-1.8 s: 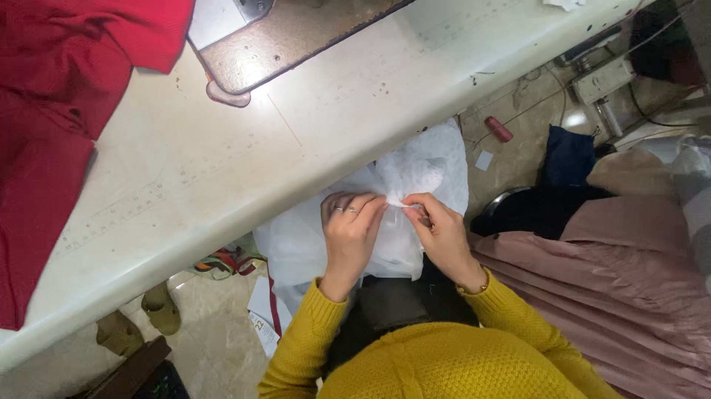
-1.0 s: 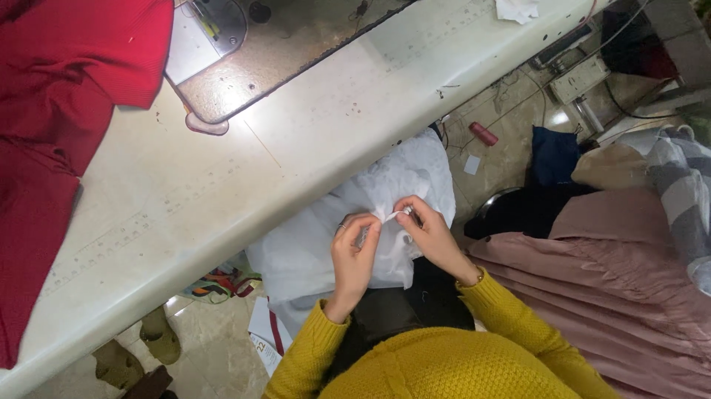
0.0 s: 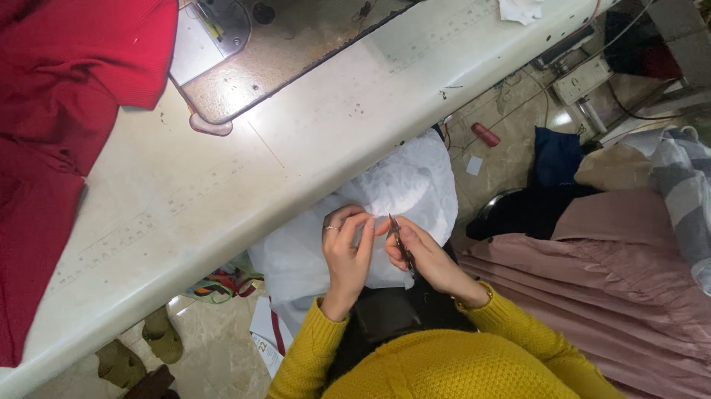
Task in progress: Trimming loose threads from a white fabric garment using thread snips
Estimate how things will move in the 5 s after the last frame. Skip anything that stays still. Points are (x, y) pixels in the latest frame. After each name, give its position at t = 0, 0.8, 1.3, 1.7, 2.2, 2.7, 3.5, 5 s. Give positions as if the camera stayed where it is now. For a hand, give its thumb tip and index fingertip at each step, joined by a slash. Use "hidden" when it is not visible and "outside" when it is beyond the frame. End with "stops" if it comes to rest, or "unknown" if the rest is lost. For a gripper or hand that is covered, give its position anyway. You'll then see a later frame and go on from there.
metal thread snips: (402, 246) (394, 247) (395, 245) (392, 240) (400, 237) (406, 225) (417, 226) (391, 250)
left hand: (371, 219)/(372, 219) (366, 217)/(367, 216) (366, 217)/(368, 215) (367, 218)/(369, 220) (363, 217)/(364, 218) (345, 210)/(346, 215) (360, 218)/(362, 218) (362, 220)/(364, 219)
right hand: (404, 222)/(382, 239) (390, 221)/(383, 244) (390, 220)/(374, 240) (385, 219)/(377, 241) (395, 222)/(383, 225) (386, 224)/(391, 220) (396, 227)/(406, 208) (376, 223)/(369, 244)

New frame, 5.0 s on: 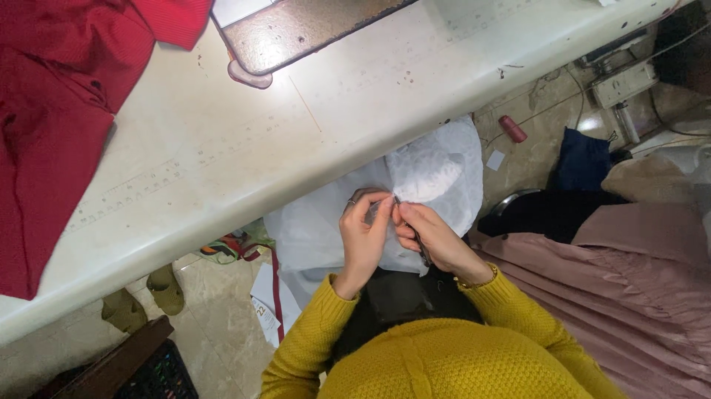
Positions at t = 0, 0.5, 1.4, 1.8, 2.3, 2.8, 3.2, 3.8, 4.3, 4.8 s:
metal thread snips: (414, 233) (416, 230) (431, 218) (428, 217) (442, 205) (442, 207) (417, 231) stops
right hand: (403, 203)/(392, 223) (409, 204)/(394, 222) (403, 212)/(406, 212) (402, 209)/(405, 207) (419, 197)/(417, 197) (443, 205)/(428, 201) (408, 209)/(393, 221) (413, 199)/(393, 213) stops

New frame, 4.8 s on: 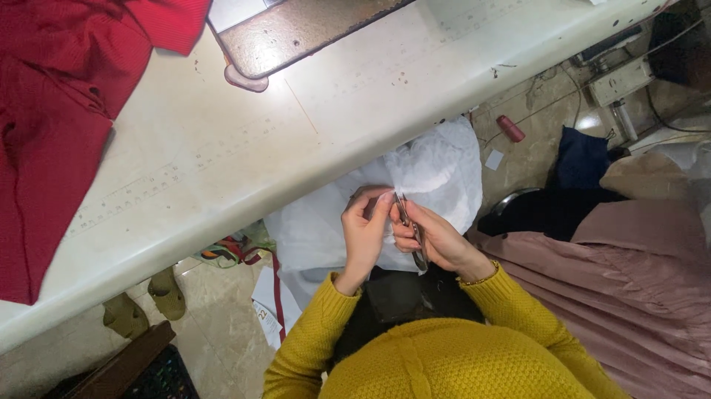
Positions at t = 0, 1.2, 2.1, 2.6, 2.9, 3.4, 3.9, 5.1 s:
metal thread snips: (413, 229) (413, 229) (424, 200) (434, 199) (441, 215) (440, 216) (434, 219) (435, 221)
left hand: (390, 194)/(392, 189) (391, 195)/(393, 190) (389, 195)/(394, 194) (384, 192)/(386, 191) (384, 191)/(385, 190) (391, 193)/(386, 189) (399, 202)/(396, 186) (418, 213)/(416, 198)
right hand: (409, 200)/(392, 217) (405, 200)/(392, 215) (400, 200)/(408, 188) (411, 192)/(414, 195) (446, 172)/(443, 191) (444, 173)/(444, 192) (434, 177)/(434, 196) (435, 177)/(432, 196)

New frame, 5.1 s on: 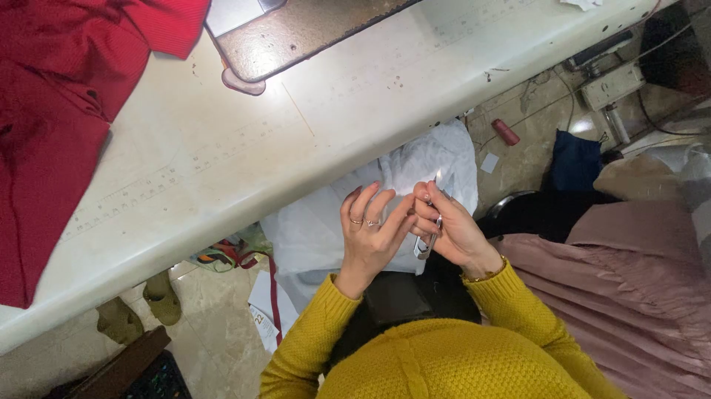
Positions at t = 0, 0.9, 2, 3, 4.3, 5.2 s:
metal thread snips: (431, 222) (429, 225) (400, 233) stops
left hand: (414, 214)/(412, 199) (379, 191)/(379, 188) stops
right hand: (431, 179)/(427, 197) (424, 185)/(422, 205) (397, 204)/(381, 222) (393, 201)/(387, 222) stops

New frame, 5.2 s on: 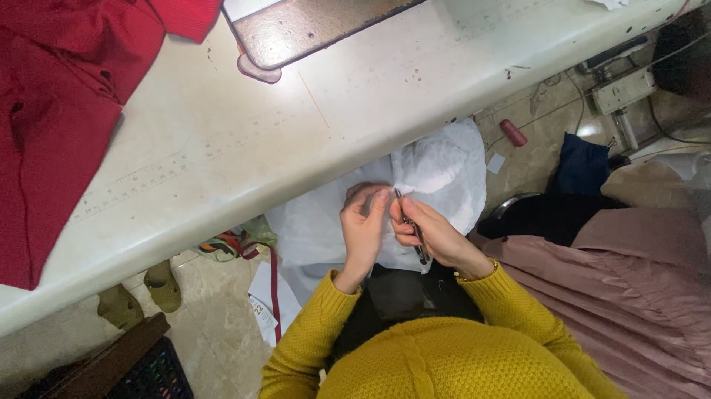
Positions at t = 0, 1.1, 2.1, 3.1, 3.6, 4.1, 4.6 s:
metal thread snips: (413, 227) (413, 222) (431, 199) (414, 225) (411, 225) (409, 219) (414, 223)
right hand: (406, 197)/(395, 218) (405, 190)/(397, 215) (403, 206)/(415, 174) (413, 203)/(391, 219) (408, 197)/(400, 220) (402, 197)/(402, 221) (403, 191)/(400, 214)

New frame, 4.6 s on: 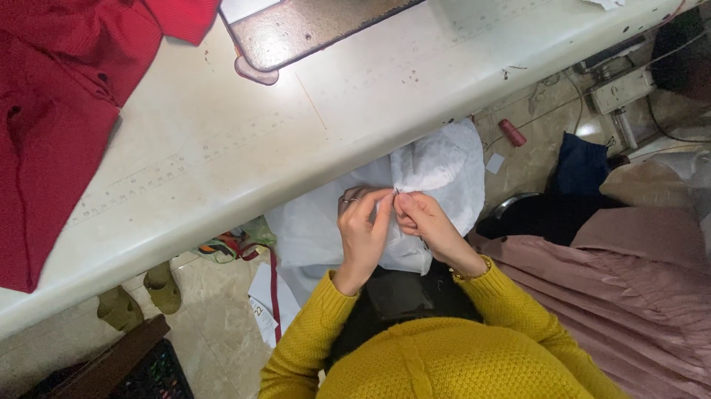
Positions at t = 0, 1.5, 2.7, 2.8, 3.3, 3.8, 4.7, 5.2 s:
white fabric garment: (387, 202) (386, 202) (396, 212) (397, 214) (415, 219) (401, 205) stops
metal thread snips: (413, 224) (408, 225) (424, 220) (437, 226) (488, 280) (480, 192) (475, 201) (498, 203)
left hand: (390, 193)/(394, 189) (380, 187)/(384, 184) (395, 218)/(396, 178) (389, 227)/(395, 194) (380, 225)/(377, 222) (413, 211)/(394, 180) (443, 210)/(442, 213) (412, 197)/(417, 182)
right hand: (402, 192)/(399, 215) (404, 196)/(388, 215) (399, 213)/(405, 214) (407, 220)/(413, 219) (436, 251)/(445, 268) (466, 180)/(468, 166) (452, 185)/(452, 179) (481, 184)/(476, 196)

